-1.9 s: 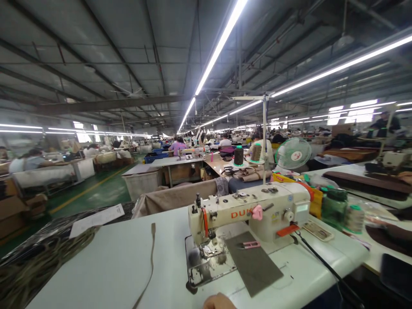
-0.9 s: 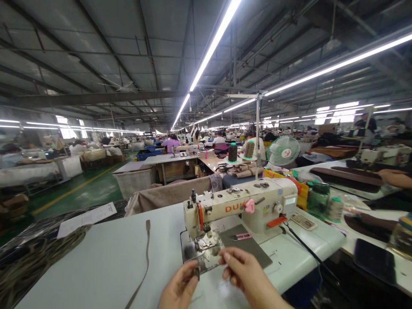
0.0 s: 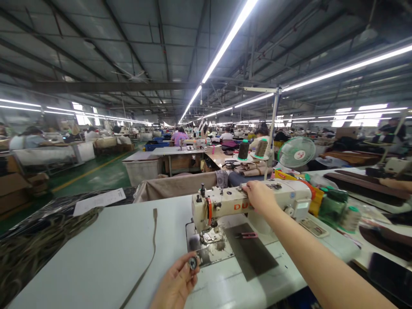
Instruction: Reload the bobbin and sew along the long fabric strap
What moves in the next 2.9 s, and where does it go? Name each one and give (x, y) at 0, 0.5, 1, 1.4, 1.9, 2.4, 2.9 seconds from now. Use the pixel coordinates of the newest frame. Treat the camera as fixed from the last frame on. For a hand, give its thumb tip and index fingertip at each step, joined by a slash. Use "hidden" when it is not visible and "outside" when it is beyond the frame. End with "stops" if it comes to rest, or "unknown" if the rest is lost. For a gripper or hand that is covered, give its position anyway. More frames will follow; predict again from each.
full silver bobbin: hidden hidden hidden (209, 278) (205, 283) (209, 298) outside
metal bobbin case: (192, 264) (193, 268) (209, 274) (207, 274) hidden hidden hidden
empty metal bobbin: (192, 264) (193, 268) (209, 274) hidden hidden hidden (219, 270)
left hand: (188, 262)/(192, 253) (192, 270)/(194, 258) (205, 280)/(210, 262) (210, 287)/(211, 261) (207, 279)/(210, 271) (210, 300)/(213, 283) outside
right hand: (246, 184)/(248, 188) (229, 204)/(225, 204) unknown

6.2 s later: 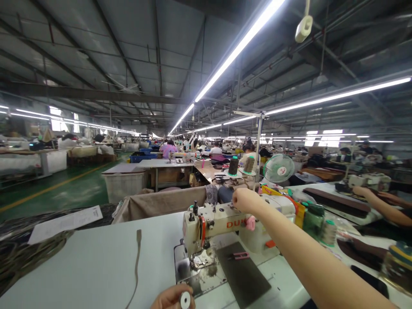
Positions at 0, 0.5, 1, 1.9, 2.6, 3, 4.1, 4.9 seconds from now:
full silver bobbin: hidden (182, 282) (188, 294) (197, 306) outside outside outside outside
right hand: (238, 201)/(236, 201) (239, 199)/(236, 199) (243, 199)/(241, 201) (238, 197)/(238, 198) (238, 200)/(237, 199) (237, 200)/(238, 199) (236, 199)/(235, 197) (246, 207)/(240, 200)

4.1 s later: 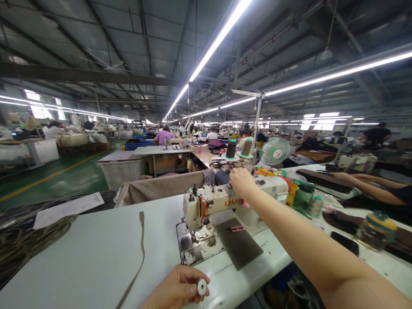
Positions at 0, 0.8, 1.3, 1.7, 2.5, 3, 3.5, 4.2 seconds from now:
pink thread snips: (235, 229) (235, 229) (235, 229) (233, 230) (243, 198) (239, 191) (214, 257) (204, 294)
full silver bobbin: (202, 287) outside outside outside outside outside (184, 255) (179, 251)
left hand: (197, 290)/(206, 281) outside outside outside outside outside (182, 261)/(187, 252) (177, 254)/(182, 246)
right hand: (235, 181)/(234, 180) (245, 188)/(240, 182) (241, 227)/(237, 227) (238, 229)/(235, 230) (245, 196)/(248, 198) (240, 190)/(245, 194) (218, 258)/(225, 269) (204, 292)/(211, 304)

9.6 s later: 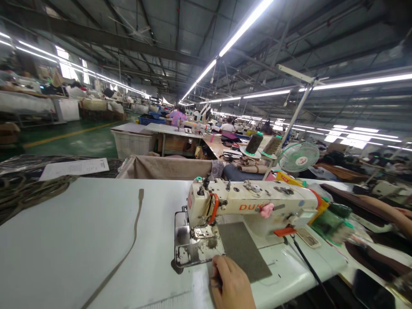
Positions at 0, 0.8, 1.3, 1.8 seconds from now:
pink thread snips: hidden (205, 238) (199, 232) (202, 241)
right hand: (222, 280)/(213, 266) (207, 241)/(205, 232) (200, 230)/(200, 229) (202, 241)/(199, 238)

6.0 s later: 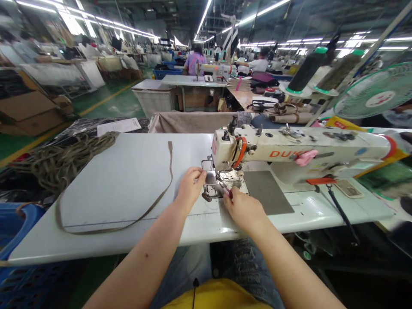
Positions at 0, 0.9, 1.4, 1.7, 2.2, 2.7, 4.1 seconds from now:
pink thread snips: (226, 191) (216, 182) (217, 185) (227, 188) (243, 196) (225, 194) (218, 203)
left hand: (204, 173)/(203, 182) (211, 177)/(212, 172) (209, 172)/(211, 176) (207, 170)/(209, 175) (207, 173)/(206, 172) (205, 176)/(204, 173) (182, 167)/(185, 163)
right hand: (227, 195)/(231, 197) (217, 187)/(221, 187) (221, 191)/(222, 191) (232, 196)/(234, 199) (245, 200)/(245, 205) (230, 199)/(231, 202) (224, 207)/(226, 215)

